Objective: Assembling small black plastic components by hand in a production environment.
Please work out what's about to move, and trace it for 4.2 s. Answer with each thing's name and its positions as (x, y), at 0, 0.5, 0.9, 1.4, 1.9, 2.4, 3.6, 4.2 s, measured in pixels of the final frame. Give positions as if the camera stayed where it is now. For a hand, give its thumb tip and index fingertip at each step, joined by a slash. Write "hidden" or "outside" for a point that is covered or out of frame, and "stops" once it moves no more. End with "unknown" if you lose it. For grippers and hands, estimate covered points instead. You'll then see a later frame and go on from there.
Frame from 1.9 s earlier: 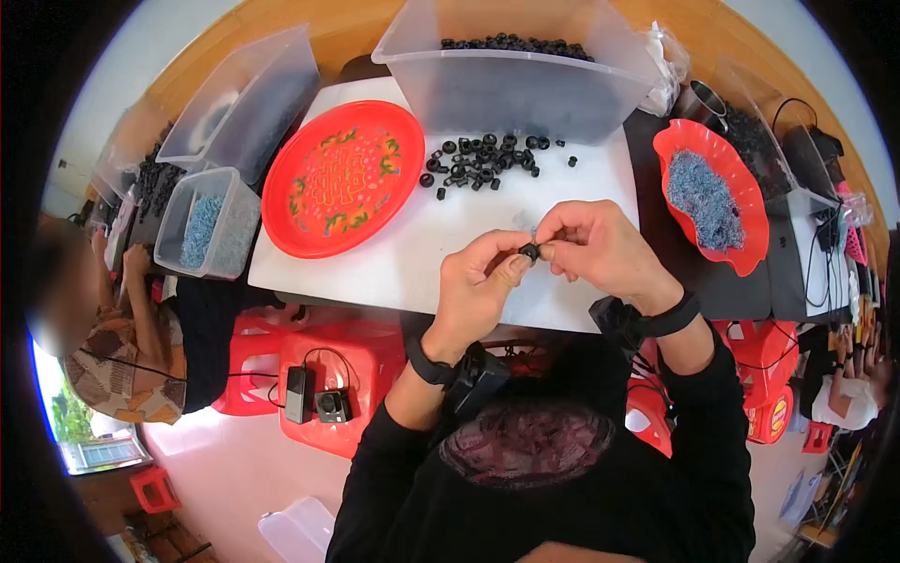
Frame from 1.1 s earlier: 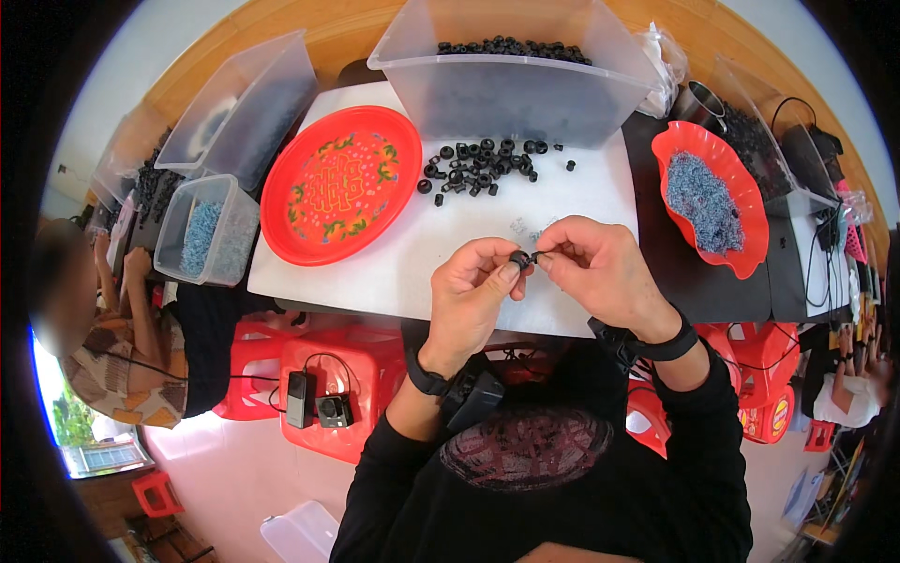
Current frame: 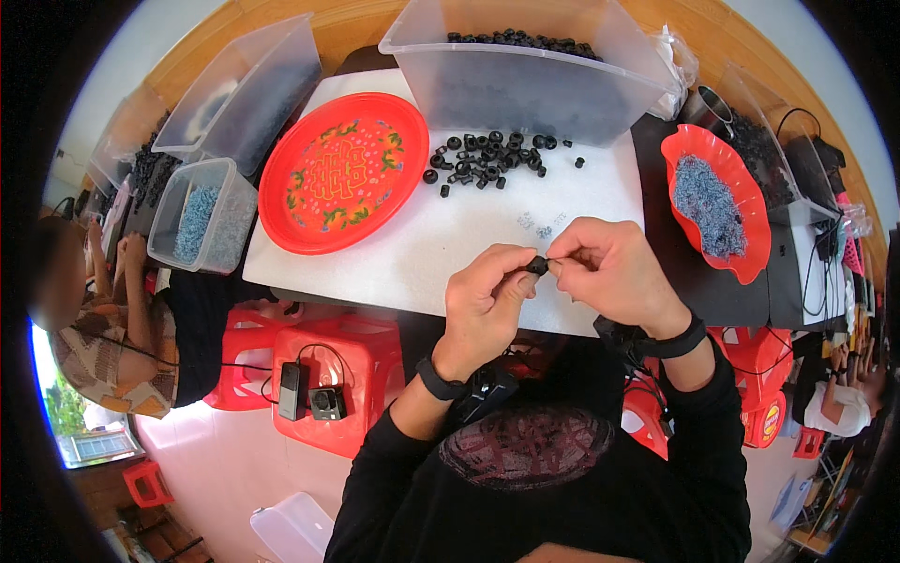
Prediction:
round black plastic cap: (537, 265) (532, 261) (536, 257) (541, 258) (552, 254) (564, 251) hidden hidden
left hand: (527, 273)/(533, 255) (522, 270)/(525, 255) (530, 269)/(535, 256) (524, 262)/(536, 246) (542, 248)/(552, 223) (494, 240)/(496, 215) (485, 224)/(480, 195) (479, 193)/(497, 170)
right hand: (561, 264)/(556, 258) (554, 254)/(548, 254) (553, 255)/(548, 250) (550, 256)/(521, 241) (534, 267)/(520, 274) (577, 264)/(564, 253) (578, 216)/(566, 204) (578, 218)/(580, 212)

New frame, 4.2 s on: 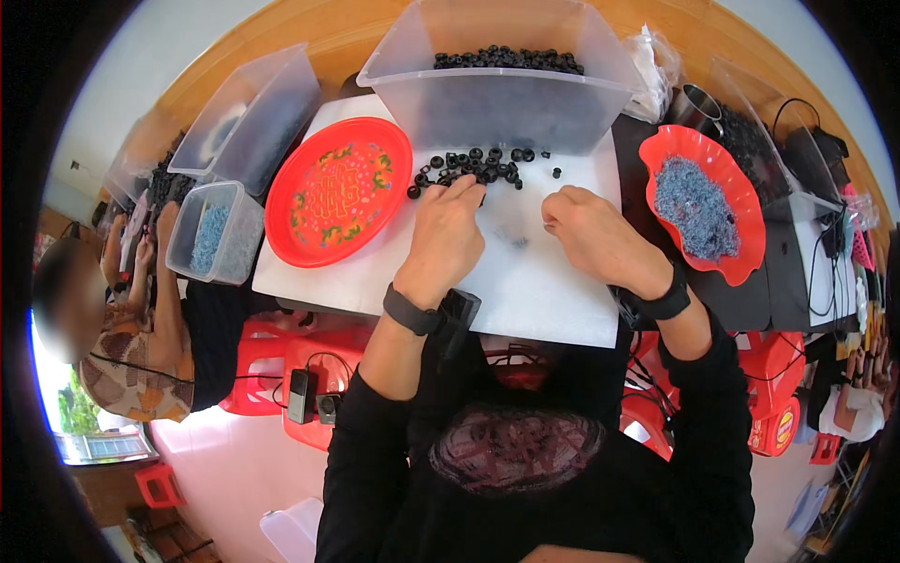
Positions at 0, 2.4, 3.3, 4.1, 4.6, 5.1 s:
round black plastic cap: hidden (513, 265) (514, 270) (476, 258) (478, 256) (516, 273)
small black plastic insert: hidden (481, 216) (481, 216) (481, 216) (490, 211) (547, 270)
left hand: (462, 209)/(479, 186) (511, 273)/(517, 257) (505, 273)/(515, 255) (465, 266)/(471, 242) (464, 261)/(472, 238) (502, 277)/(515, 261)
right hand: (556, 228)/(558, 222) (542, 271)/(540, 259) (527, 273)/(528, 269) (504, 213)/(504, 203) (502, 219)/(508, 211) (555, 266)/(543, 259)

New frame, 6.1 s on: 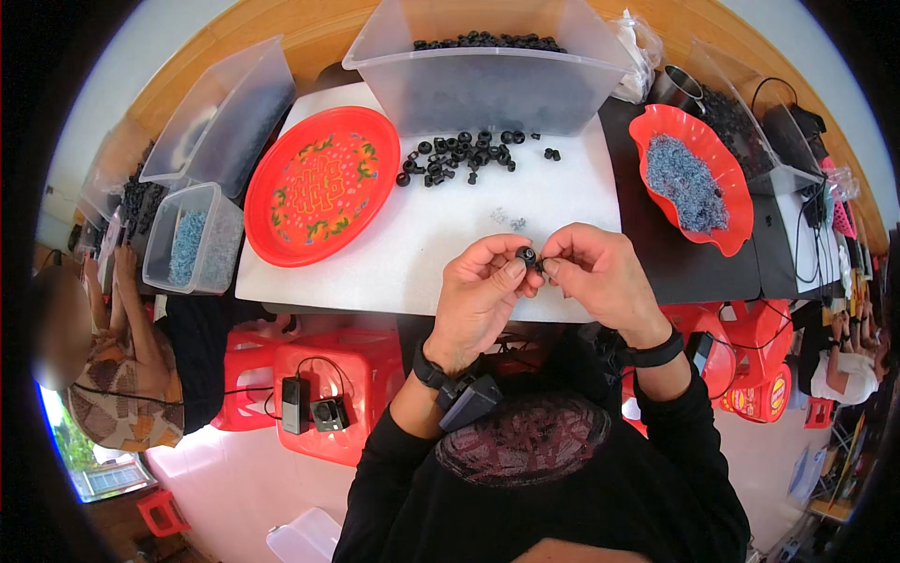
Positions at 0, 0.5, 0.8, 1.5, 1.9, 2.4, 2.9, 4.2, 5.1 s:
round black plastic cap: (526, 256) (521, 253) (521, 252) (524, 266) (527, 273) (520, 265) (510, 264) (559, 210) hidden
small black plastic insert: (541, 265) (540, 249) (534, 248) hidden hidden hidden hidden hidden hidden
left hand: (517, 265)/(525, 241) (512, 265)/(517, 238) (515, 262)/(517, 239) (515, 273)/(518, 251) (517, 282)/(524, 259) (513, 274)/(520, 256) (506, 271)/(509, 254) (503, 244)/(506, 225) (456, 217)/(434, 178)
right hand: (548, 266)/(545, 259) (555, 252)/(553, 242) (552, 252)/(551, 237) (547, 268)/(546, 261) (552, 279)/(547, 273) (537, 267)/(535, 266) (520, 265)/(505, 259) (567, 218)/(554, 201) (497, 166)/(470, 152)

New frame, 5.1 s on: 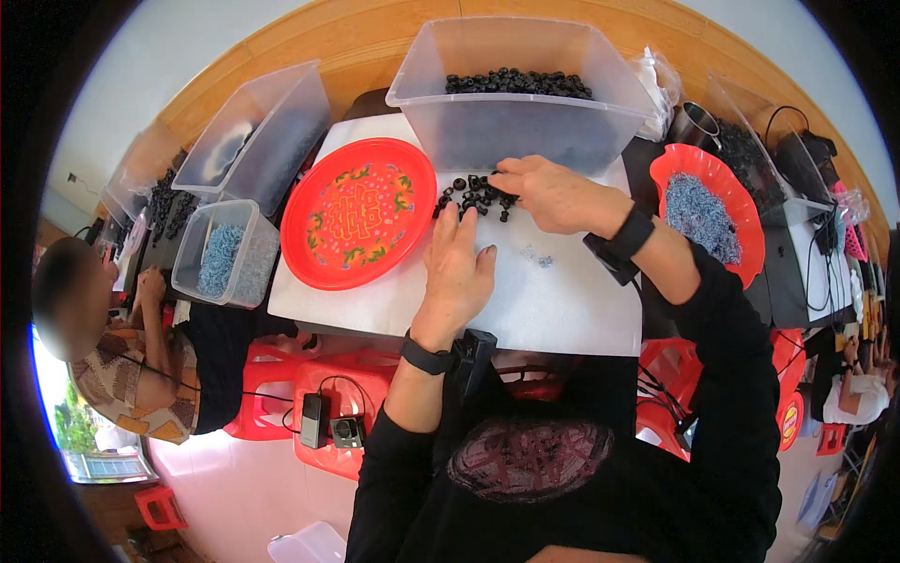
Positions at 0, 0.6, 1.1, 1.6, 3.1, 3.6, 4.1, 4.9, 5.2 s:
pile of black plastic parts: (482, 194) (516, 230) (530, 217) stops
round black plastic cap: hidden hidden (501, 213) (506, 233) (485, 275) (506, 285) (522, 293) (475, 286) (474, 284)
left hand: (486, 250)/(466, 212) (511, 281)/(502, 236) (489, 251)/(501, 226) (488, 254)/(504, 241) (483, 281)/(478, 264) (510, 294)/(498, 261) (523, 305)/(516, 270) (479, 299)/(469, 275) (477, 298)/(469, 274)
right hand: (526, 203)/(501, 189) (562, 241)/(520, 223) (575, 250)/(557, 229) (550, 257)/(545, 252) (531, 266)/(526, 262) (535, 272)/(527, 268) (539, 296)/(534, 289) (508, 244)/(505, 240) (502, 247)/(498, 244)

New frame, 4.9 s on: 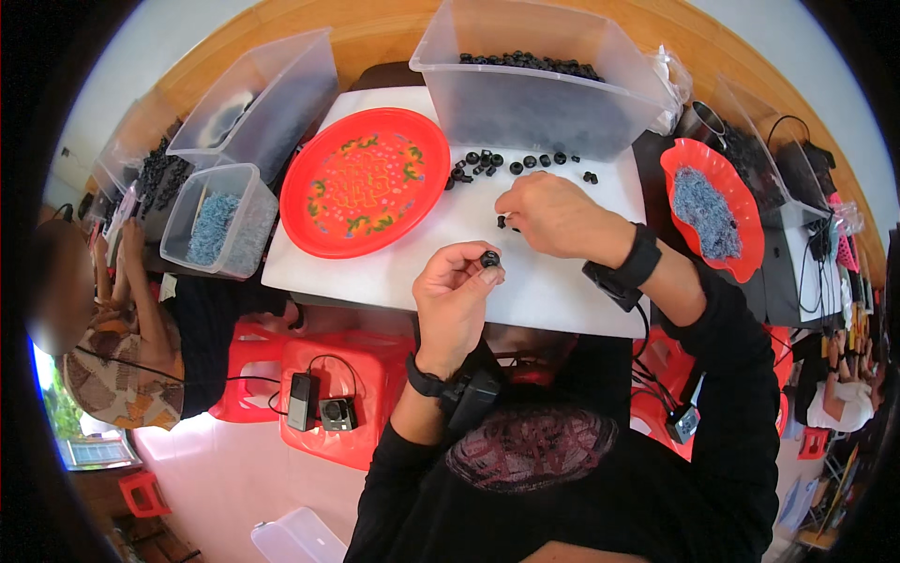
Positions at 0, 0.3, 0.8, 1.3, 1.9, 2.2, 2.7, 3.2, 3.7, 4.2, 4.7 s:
round black plastic cap: (489, 260) (489, 258) (521, 260) (549, 266) (550, 269) (551, 268) (554, 273) (559, 280) (551, 278) (545, 272) hidden
small black plastic insert: (501, 221) (515, 228) (546, 245) (562, 264) (567, 262) (563, 265) (565, 272) hidden hidden hidden hidden
left hand: (492, 274)/(483, 249) (490, 273)/(484, 248) (513, 273)/(516, 246) (541, 277)/(546, 252) (541, 278)/(545, 256) (543, 279)/(545, 255) (544, 282)/(551, 263) (550, 287)/(556, 269) (545, 285)/(551, 272) (538, 280)/(546, 263) (559, 285)/(573, 269)
right hand: (520, 222)/(516, 218) (513, 226)/(508, 222) (552, 241)/(546, 243) (566, 264)/(554, 258) (572, 266)/(568, 256) (572, 269)/(571, 260) (576, 274)/(574, 266) (578, 284)/(574, 277) (566, 273)/(564, 272) (556, 276)/(539, 270) (568, 280)/(540, 269)

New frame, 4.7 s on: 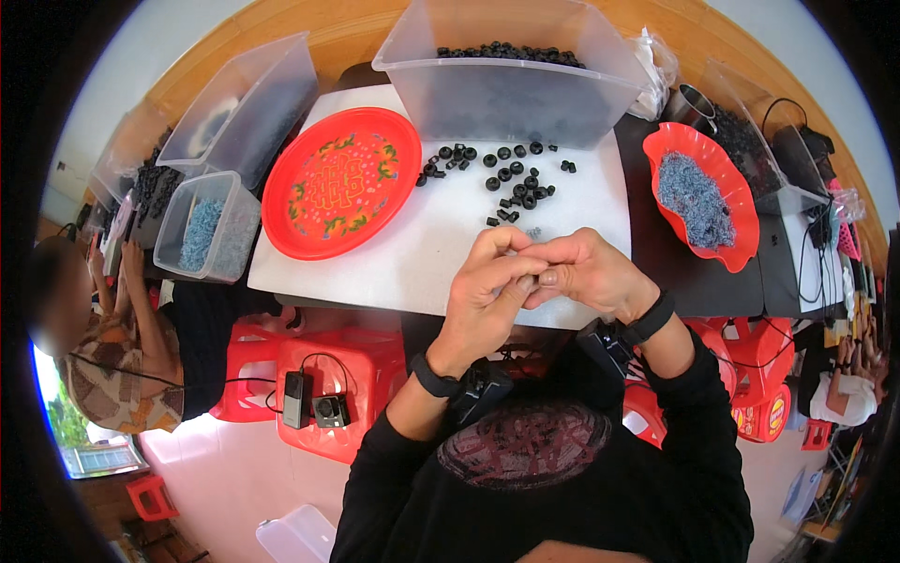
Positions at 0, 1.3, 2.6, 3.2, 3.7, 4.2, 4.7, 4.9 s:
round black plastic cap: hidden hidden (475, 254) (448, 250) (466, 257) (508, 264) (491, 248) (470, 243)
left hand: (531, 279)/(544, 263) (468, 241)/(465, 222) (480, 265)/(475, 236) (435, 254)/(451, 237) (448, 254)/(471, 245) (493, 260)/(514, 253) (476, 250)/(487, 230) (457, 248)/(465, 225)
right hand: (540, 274)/(512, 263) (608, 59)/(607, 40) (492, 260)/(492, 258) (497, 251)/(494, 247) (513, 251)/(501, 246) (521, 268)/(519, 258) (565, 191)/(562, 185) (517, 212)/(514, 206)

